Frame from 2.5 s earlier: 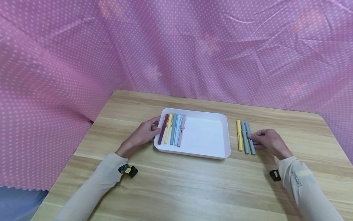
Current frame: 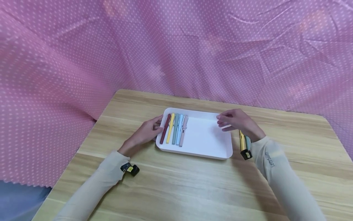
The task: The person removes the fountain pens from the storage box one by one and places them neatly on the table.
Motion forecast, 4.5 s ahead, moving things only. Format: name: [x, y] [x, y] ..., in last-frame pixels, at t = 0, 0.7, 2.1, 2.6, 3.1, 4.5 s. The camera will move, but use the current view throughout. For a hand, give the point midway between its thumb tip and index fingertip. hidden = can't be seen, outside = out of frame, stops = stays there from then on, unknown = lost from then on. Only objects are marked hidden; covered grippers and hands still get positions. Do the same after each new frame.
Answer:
right hand: [215, 118] [197, 122] [183, 129] [187, 131] [186, 130] [182, 126]

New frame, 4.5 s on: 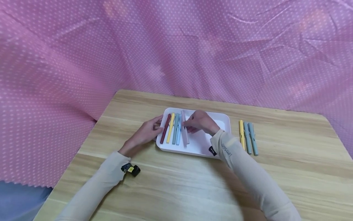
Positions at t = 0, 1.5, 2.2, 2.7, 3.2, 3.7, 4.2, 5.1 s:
pale pink fountain pen: [185, 127] [222, 121] [240, 125] [255, 128] [265, 133] [265, 139] [264, 139] [262, 141]
right hand: [182, 126] [215, 118] [232, 121] [247, 125] [258, 132] [259, 137] [257, 139] [255, 140]

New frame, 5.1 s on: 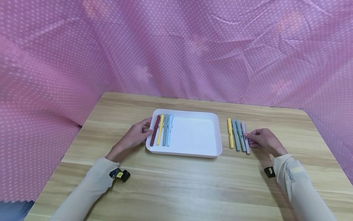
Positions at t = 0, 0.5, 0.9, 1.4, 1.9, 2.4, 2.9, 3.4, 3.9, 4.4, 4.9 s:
right hand: [242, 137] [241, 136] [244, 134] [234, 126] [217, 117] [207, 115] [194, 115] [181, 118] [172, 122] [169, 128] [169, 129]

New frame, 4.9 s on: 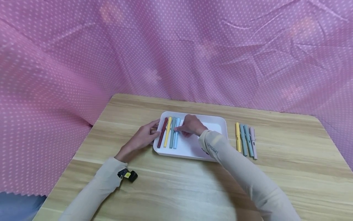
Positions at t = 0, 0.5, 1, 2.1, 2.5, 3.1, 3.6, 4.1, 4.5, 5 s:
light blue fountain pen: [177, 133] [184, 133] [185, 133] [186, 126] [191, 125] [210, 125] [226, 126] [244, 132] [256, 136] [261, 140]
right hand: [176, 131] [182, 132] [182, 132] [182, 125] [188, 125] [205, 124] [222, 124] [240, 130] [252, 133] [257, 138]

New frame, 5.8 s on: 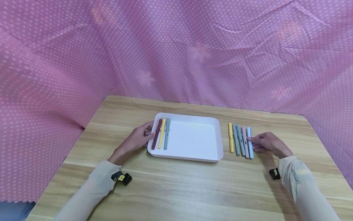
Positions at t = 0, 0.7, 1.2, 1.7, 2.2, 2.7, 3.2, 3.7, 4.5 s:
right hand: [246, 142] [245, 142] [245, 143] [247, 142] [248, 135] [240, 129] [230, 124] [213, 120] [187, 123]

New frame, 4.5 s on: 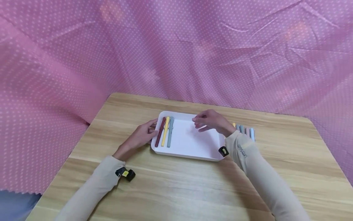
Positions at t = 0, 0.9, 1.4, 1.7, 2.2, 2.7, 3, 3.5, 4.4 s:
gray-green fountain pen: [170, 132] [170, 132] [170, 132] [170, 132] [170, 132] [175, 132] [176, 132] [176, 133] [179, 128]
right hand: [191, 121] [172, 124] [170, 126] [170, 128] [169, 129] [171, 129] [172, 130] [172, 130] [175, 127]

